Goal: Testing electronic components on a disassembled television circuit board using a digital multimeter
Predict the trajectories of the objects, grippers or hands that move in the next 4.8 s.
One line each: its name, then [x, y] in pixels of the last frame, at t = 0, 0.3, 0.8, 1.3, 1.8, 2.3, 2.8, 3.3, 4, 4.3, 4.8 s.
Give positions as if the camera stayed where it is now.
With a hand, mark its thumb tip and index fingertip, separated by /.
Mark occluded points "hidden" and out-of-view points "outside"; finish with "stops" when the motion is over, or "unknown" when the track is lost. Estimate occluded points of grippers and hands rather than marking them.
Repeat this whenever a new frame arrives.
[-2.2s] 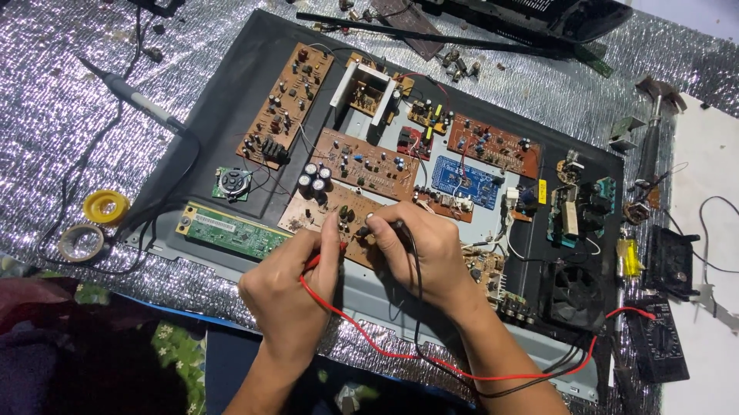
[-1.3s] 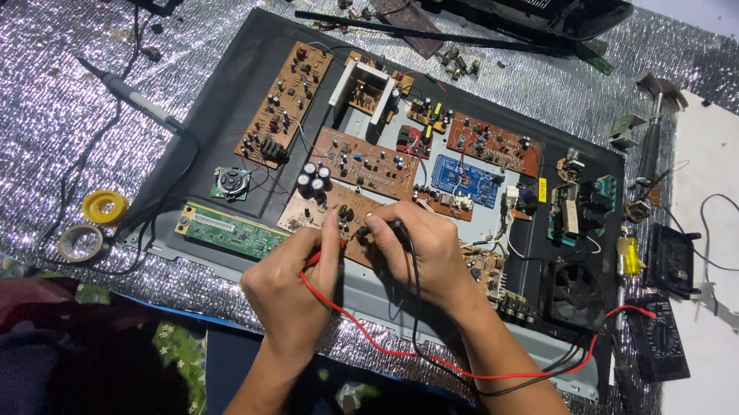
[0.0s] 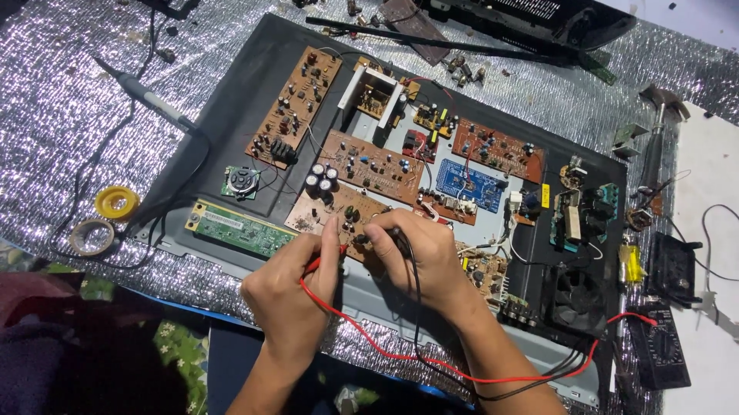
red multimeter probe: [322, 261] [322, 262] [320, 259] [315, 257] [312, 254] [312, 254] [313, 253] [318, 247] [317, 245] [314, 246] [305, 233]
black multimeter probe: [382, 235] [382, 235] [379, 234] [383, 234] [376, 236] [376, 237] [385, 232] [387, 230] [383, 231] [386, 229] [389, 214]
left hand: [327, 222]/[325, 262] [328, 222]/[323, 266] [325, 222]/[323, 257] [319, 222]/[321, 255] [315, 219]/[318, 249] [313, 218]/[317, 247] [317, 217]/[321, 242] [321, 212]/[327, 242] [320, 209]/[323, 244] [318, 210]/[320, 248] [313, 192]/[317, 232]
right hand: [370, 230]/[370, 232] [371, 232]/[370, 232] [367, 232]/[368, 228] [371, 231]/[372, 230] [364, 235]/[366, 230] [364, 236]/[364, 233] [373, 230]/[375, 228] [375, 229]/[376, 228] [371, 229]/[373, 227] [374, 226]/[375, 226] [377, 209]/[377, 205]

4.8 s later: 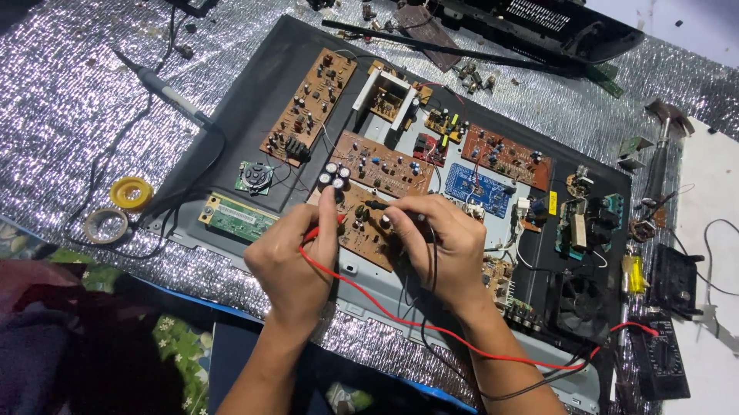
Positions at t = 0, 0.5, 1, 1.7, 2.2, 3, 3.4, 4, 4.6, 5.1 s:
black multimeter probe: [402, 213] [399, 209] [395, 195] [387, 189] [386, 189] [382, 194] [380, 193] [378, 192] [376, 201] [375, 202]
right hand: [391, 208]/[390, 205] [395, 203]/[390, 206] [393, 186]/[388, 193] [382, 175]/[377, 187] [385, 176]/[381, 186] [379, 180]/[373, 190] [379, 178]/[372, 188] [373, 177]/[369, 188] [372, 188]/[367, 200] [369, 188]/[366, 201]

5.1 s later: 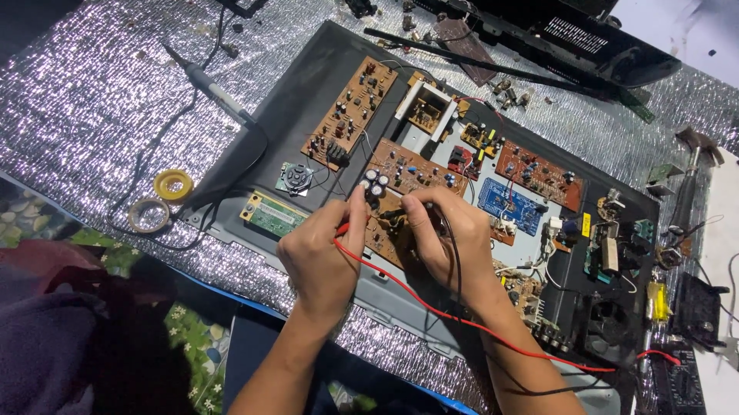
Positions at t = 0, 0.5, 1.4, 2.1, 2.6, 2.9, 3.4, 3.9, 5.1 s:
red multimeter probe: [346, 226] [341, 234] [342, 240] [338, 241] [338, 241] [341, 244] [349, 244] [348, 243] [366, 222]
black multimeter probe: [411, 210] [411, 219] [403, 220] [402, 216] [400, 217] [414, 215] [413, 216] [410, 217] [444, 193]
left hand: [359, 190]/[359, 226] [354, 196]/[354, 232] [353, 202]/[353, 242] [348, 204]/[347, 246] [349, 201]/[348, 244] [352, 203]/[351, 246] [363, 204]/[361, 248] [360, 203]/[358, 247] [379, 185]/[375, 224]
right hand: [407, 195]/[402, 208] [408, 205]/[401, 216] [404, 209]/[397, 216] [405, 204]/[397, 214] [400, 202]/[395, 212] [414, 204]/[407, 215] [415, 204]/[409, 214] [410, 206]/[403, 217] [449, 181]/[442, 191]

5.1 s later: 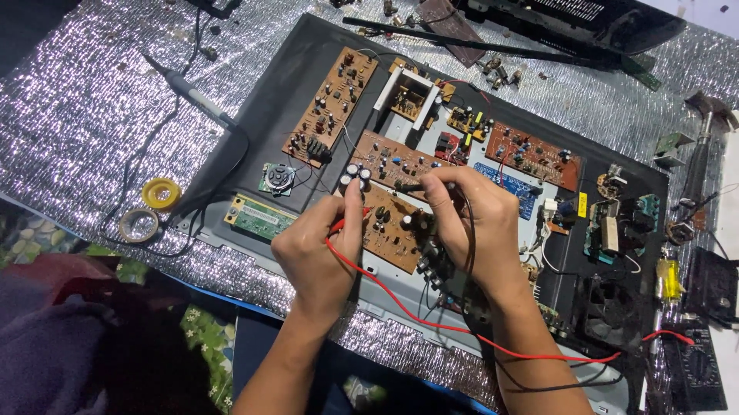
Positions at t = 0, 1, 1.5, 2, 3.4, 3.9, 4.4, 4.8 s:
red multimeter probe: [345, 221] [336, 253] [353, 249] [378, 222] [383, 219] [383, 226] [380, 241] [358, 251]
black multimeter probe: [425, 187] [450, 188] [463, 198] [448, 203] [445, 202] [466, 200] stops
left hand: [356, 183]/[356, 223] [340, 218]/[338, 243] [364, 219]/[357, 239] [389, 185]/[382, 222] [396, 179]/[386, 224] [394, 183]/[388, 233] [390, 208]/[383, 238] [362, 214]/[363, 243]
right hand: [428, 174]/[423, 184] [448, 182]/[447, 180] [458, 191]/[457, 191] [443, 195]/[440, 199] [440, 195]/[437, 202] [465, 189]/[457, 196] [470, 190]/[474, 189] [467, 194]/[469, 192]

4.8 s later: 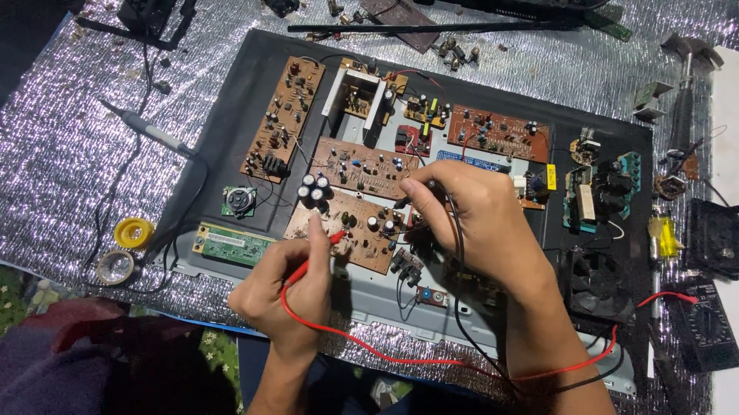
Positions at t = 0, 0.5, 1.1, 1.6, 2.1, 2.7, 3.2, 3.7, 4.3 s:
red multimeter probe: [312, 261] [305, 275] [287, 295] [277, 294] [314, 245] [303, 268] [342, 225] [361, 211] [371, 184]
black multimeter probe: [415, 195] [389, 211] [387, 209] [400, 190] [456, 157] [454, 155] [468, 157] [437, 154] [424, 167]
left hand: [312, 223]/[316, 252] [300, 242]/[302, 268] [293, 265]/[284, 287] [276, 264]/[274, 294] [314, 213]/[312, 238] [301, 234]/[301, 264] [317, 224]/[340, 222] [332, 182]/[341, 203] [372, 137]/[359, 178]
right hand: [410, 188]/[413, 186] [381, 206]/[383, 205] [379, 207]/[382, 207] [397, 189]/[395, 186] [458, 152]/[463, 145] [457, 158]/[467, 150] [483, 150]/[487, 134] [449, 159]/[451, 141] [430, 165]/[420, 160]

